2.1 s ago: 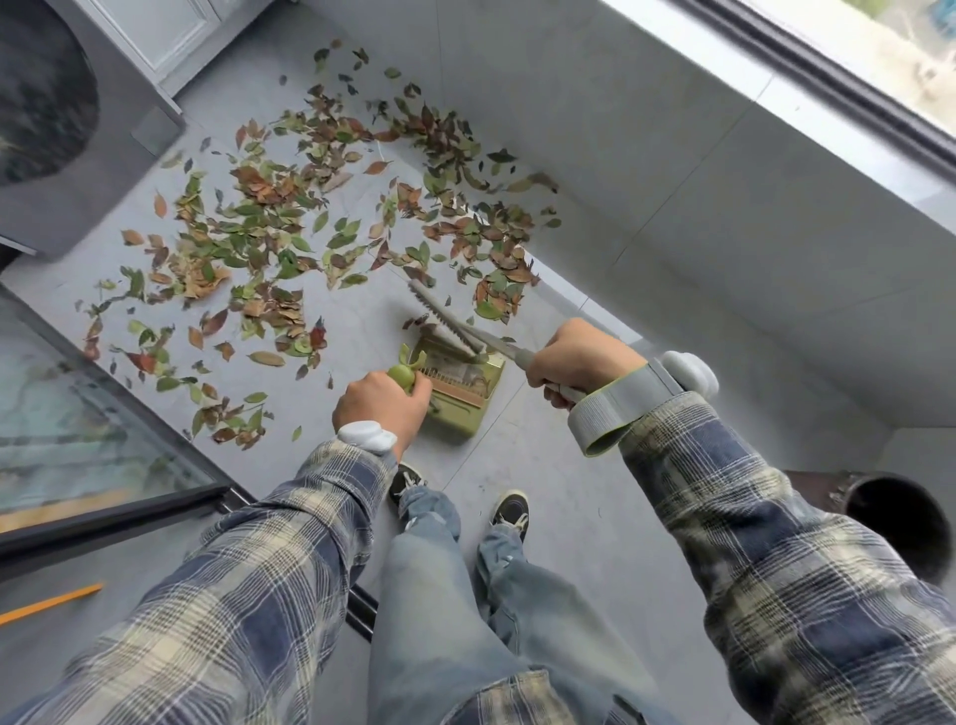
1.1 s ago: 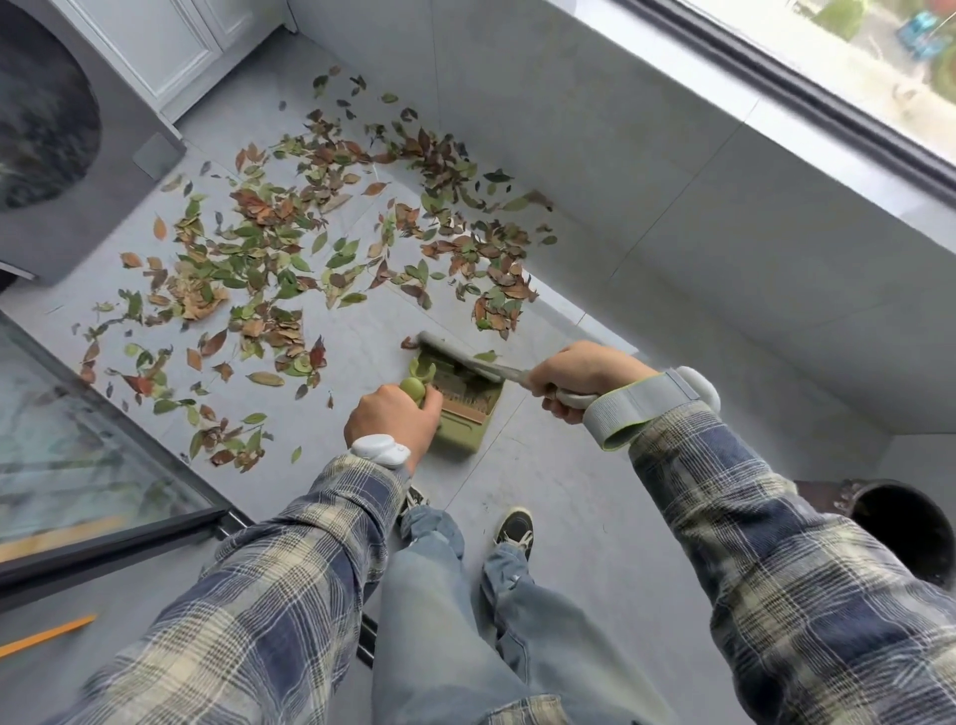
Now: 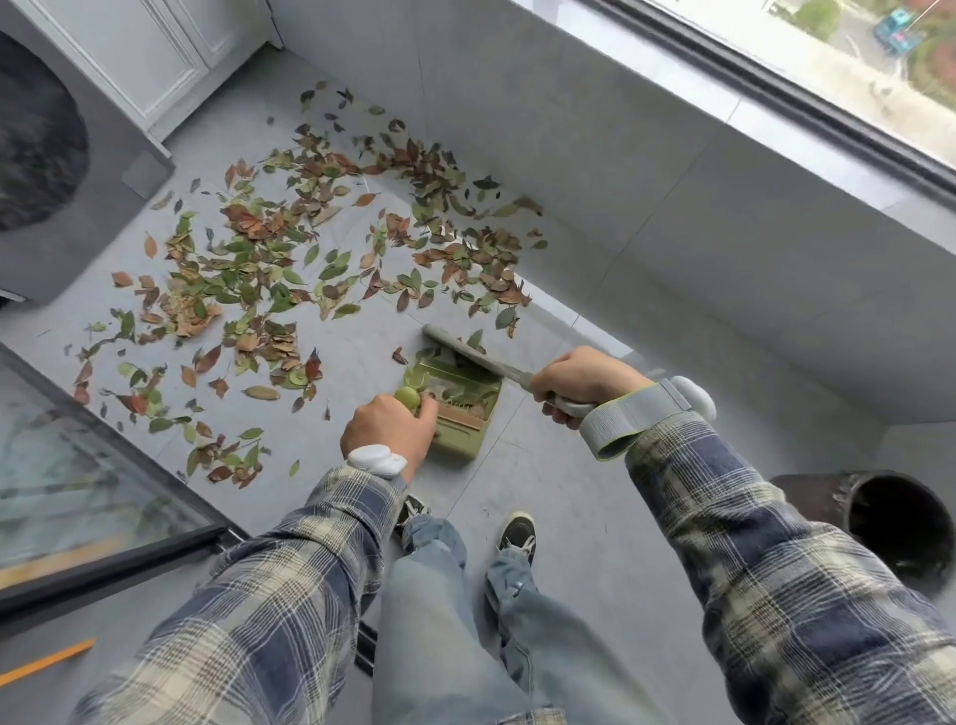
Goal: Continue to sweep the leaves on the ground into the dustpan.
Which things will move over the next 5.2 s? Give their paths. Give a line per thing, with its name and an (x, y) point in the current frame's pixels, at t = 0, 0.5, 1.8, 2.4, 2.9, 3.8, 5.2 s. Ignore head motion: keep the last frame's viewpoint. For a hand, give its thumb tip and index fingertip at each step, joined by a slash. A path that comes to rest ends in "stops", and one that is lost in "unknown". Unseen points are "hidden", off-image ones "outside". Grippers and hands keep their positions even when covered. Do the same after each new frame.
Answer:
grey long-handled broom: (481, 360) (483, 318) (476, 307) (472, 370) (473, 328) (486, 386) (398, 361)
green long-handled dustpan: (454, 404) (448, 405) (448, 404) (451, 405) (446, 406) (451, 437) (389, 399)
left hand: (422, 392)/(402, 427) (419, 393)/(398, 429) (421, 393)/(399, 429) (421, 391)/(400, 426) (419, 391)/(398, 426) (416, 423)/(391, 459) (349, 390)/(328, 424)
right hand: (541, 396)/(542, 402) (533, 353)/(532, 356) (532, 349)/(532, 354) (541, 377)/(545, 386) (518, 378)/(522, 382) (580, 405)/(582, 404) (461, 373)/(465, 368)

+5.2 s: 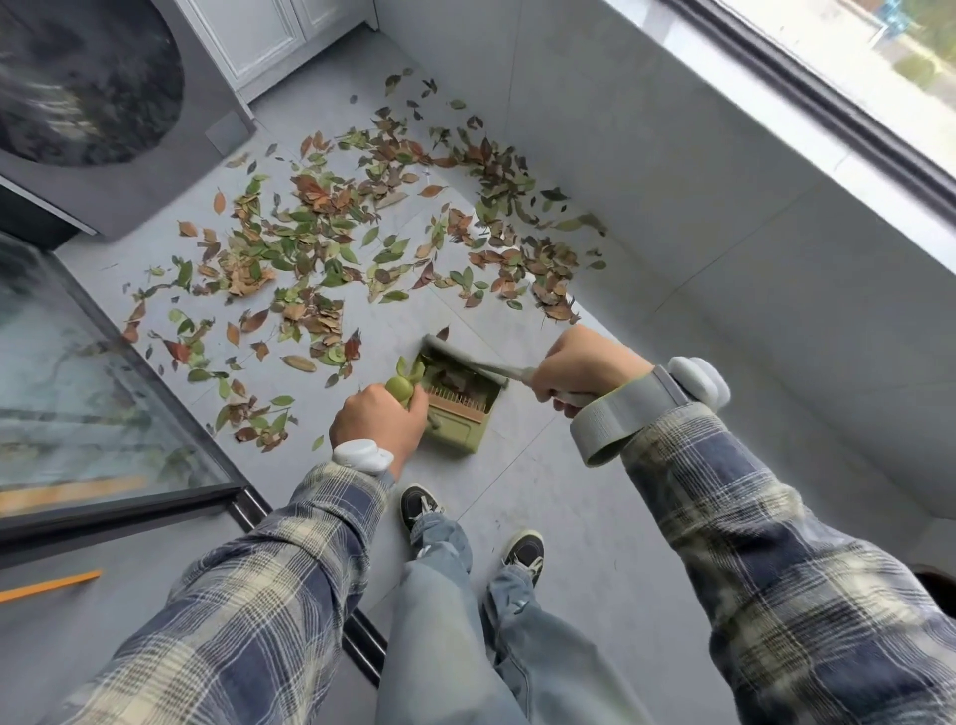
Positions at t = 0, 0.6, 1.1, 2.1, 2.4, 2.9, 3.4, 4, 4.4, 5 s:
grey long-handled broom: (478, 365) (482, 341) (482, 350) (465, 377) (463, 380) (490, 311) (603, 213) (610, 206) (603, 206) (603, 184)
green long-handled dustpan: (454, 399) (452, 395) (457, 396) (436, 409) (432, 412) (450, 356) (536, 304) (575, 258) (570, 256) (556, 281)
left hand: (417, 383)/(391, 412) (413, 374)/(389, 404) (419, 377)/(394, 410) (395, 396)/(374, 426) (397, 396)/(373, 429) (426, 329)/(398, 362) (498, 274)/(467, 305) (531, 264)/(509, 295) stops
right hand: (542, 390)/(543, 385) (525, 411)/(526, 406) (541, 394)/(544, 392) (525, 450)/(527, 446) (547, 441)/(544, 438) (606, 370)/(610, 372) (659, 291)/(652, 301) (651, 270)/(649, 271) (647, 279)/(649, 278) (646, 247)/(646, 256)

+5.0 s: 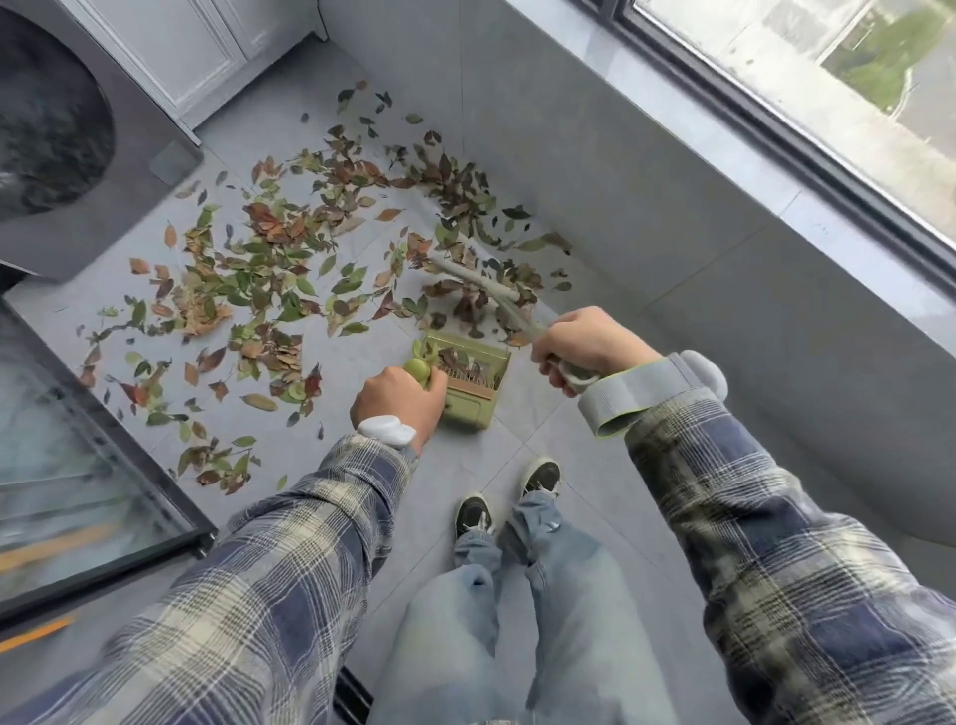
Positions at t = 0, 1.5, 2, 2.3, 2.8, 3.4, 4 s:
grey long-handled broom: (493, 293) (509, 279) (475, 321) (483, 276) (480, 344) (482, 274) (478, 336)
right hand: (541, 360)/(541, 370) (549, 365)/(550, 363) (525, 385)/(525, 382) (528, 352)/(525, 346) (535, 388)/(539, 388) (529, 341)/(526, 341) (545, 364)/(547, 367)

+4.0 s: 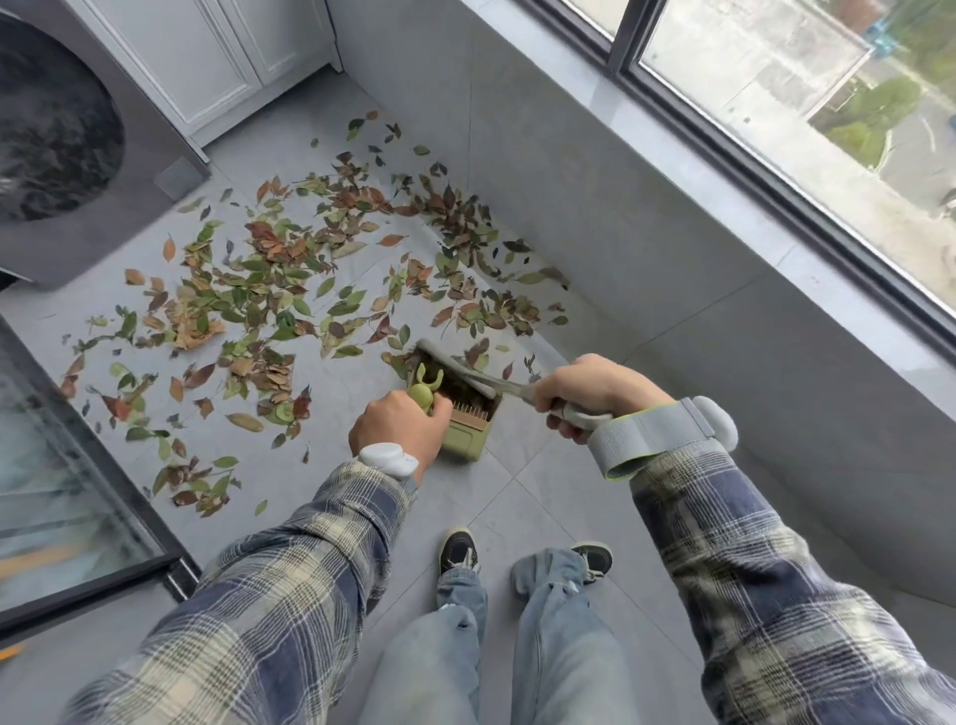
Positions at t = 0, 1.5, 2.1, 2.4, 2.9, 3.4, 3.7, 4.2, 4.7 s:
grey long-handled broom: (478, 375) (497, 318) (488, 332) (478, 367) (522, 317) (525, 346) (498, 343) (494, 302) (493, 357)
right hand: (544, 408)/(547, 411) (549, 362)/(542, 356) (508, 403)/(514, 408) (536, 393)/(542, 401) (554, 402)/(564, 395) (531, 417)/(537, 416) (526, 399)/(529, 401) (528, 375)/(530, 375) (555, 374)/(563, 376)

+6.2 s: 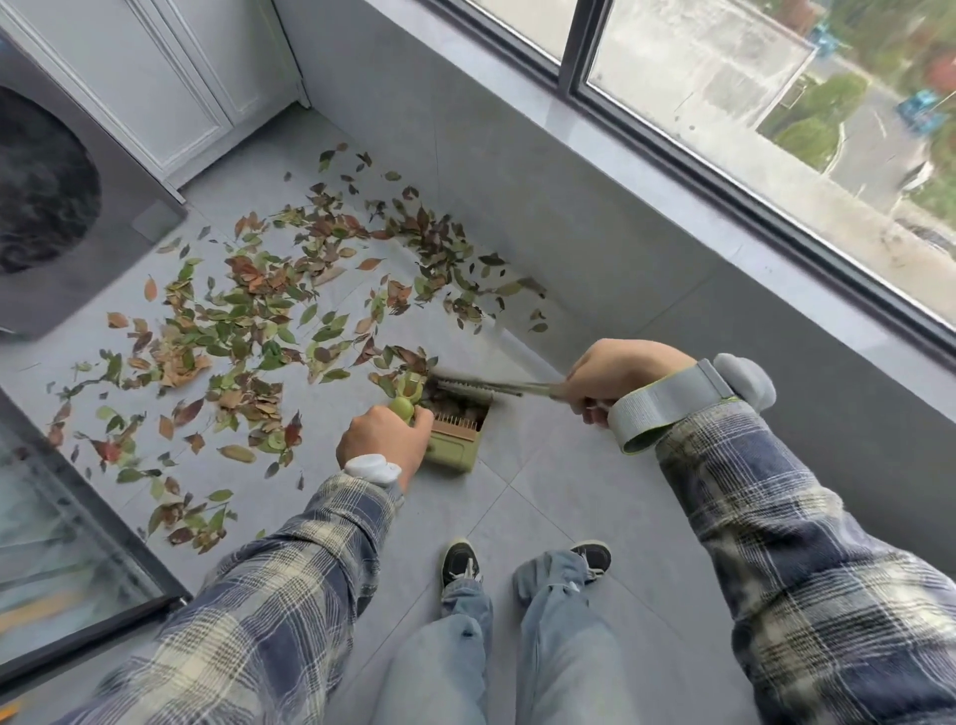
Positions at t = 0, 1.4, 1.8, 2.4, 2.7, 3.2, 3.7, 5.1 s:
grey long-handled broom: (493, 386) (505, 392) (511, 433) (666, 301) (660, 268) (636, 245) (597, 249) (581, 242)
green long-handled dustpan: (447, 425) (450, 445) (468, 446) (559, 384) (579, 357) (553, 327) (540, 319) (535, 321)
left hand: (416, 405)/(394, 437) (420, 433)/(397, 464) (433, 441)/(409, 476) (522, 374)/(495, 407) (544, 342)/(522, 370) (520, 323)/(500, 350) (506, 319)/(487, 346) (507, 305)/(488, 334)
right hand: (580, 406)/(580, 413) (568, 449)/(558, 443) (593, 477)/(582, 476) (718, 375)/(717, 373) (703, 340)/(697, 336) (670, 301)/(664, 304) (621, 301)/(621, 302) (627, 275)/(625, 278)

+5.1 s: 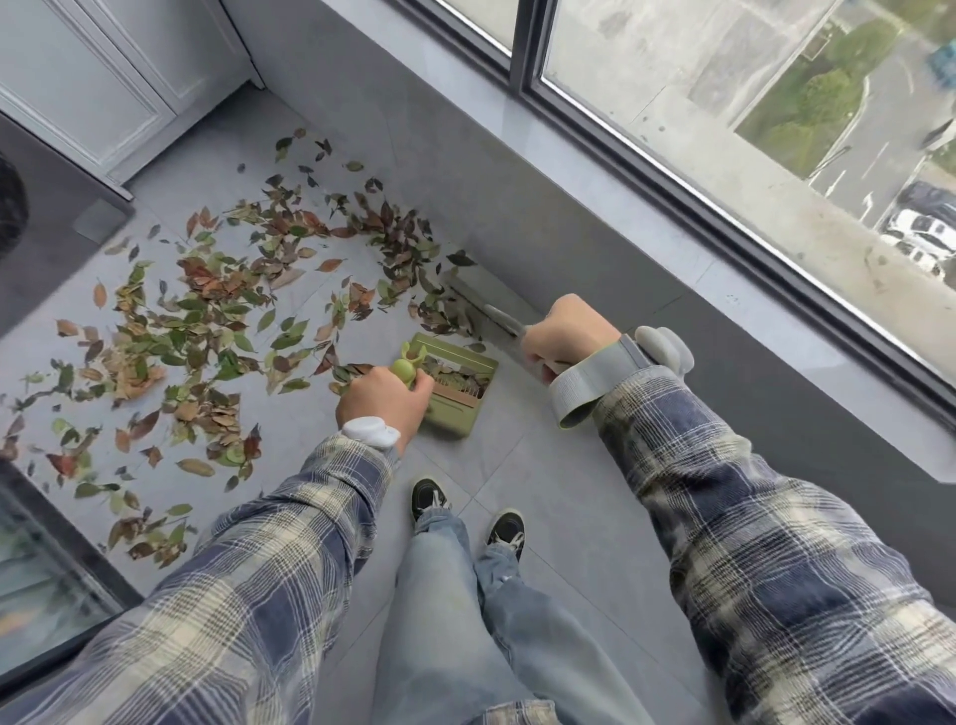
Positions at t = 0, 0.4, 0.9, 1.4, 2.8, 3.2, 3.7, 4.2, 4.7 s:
grey long-handled broom: (490, 309) (473, 288) (470, 351) (470, 306) (458, 346) (430, 377) (431, 353) (434, 379) (427, 354)
green long-handled dustpan: (450, 386) (449, 384) (452, 389) (449, 389) (438, 429) (418, 420) (420, 414) (419, 412) (410, 433)
left hand: (417, 370)/(397, 402) (417, 367)/(395, 399) (418, 368)/(396, 400) (415, 370)/(390, 401) (395, 418)/(375, 445) (379, 415)/(362, 448) (384, 403)/(363, 438) (384, 404)/(361, 431) (373, 424)/(354, 455)
right hand: (541, 350)/(540, 351) (530, 339)/(529, 341) (545, 375)/(545, 373) (539, 346)/(535, 343) (523, 393)/(523, 392) (497, 416)/(498, 411) (509, 381)/(507, 377) (508, 403)/(508, 398) (487, 409)/(489, 411)

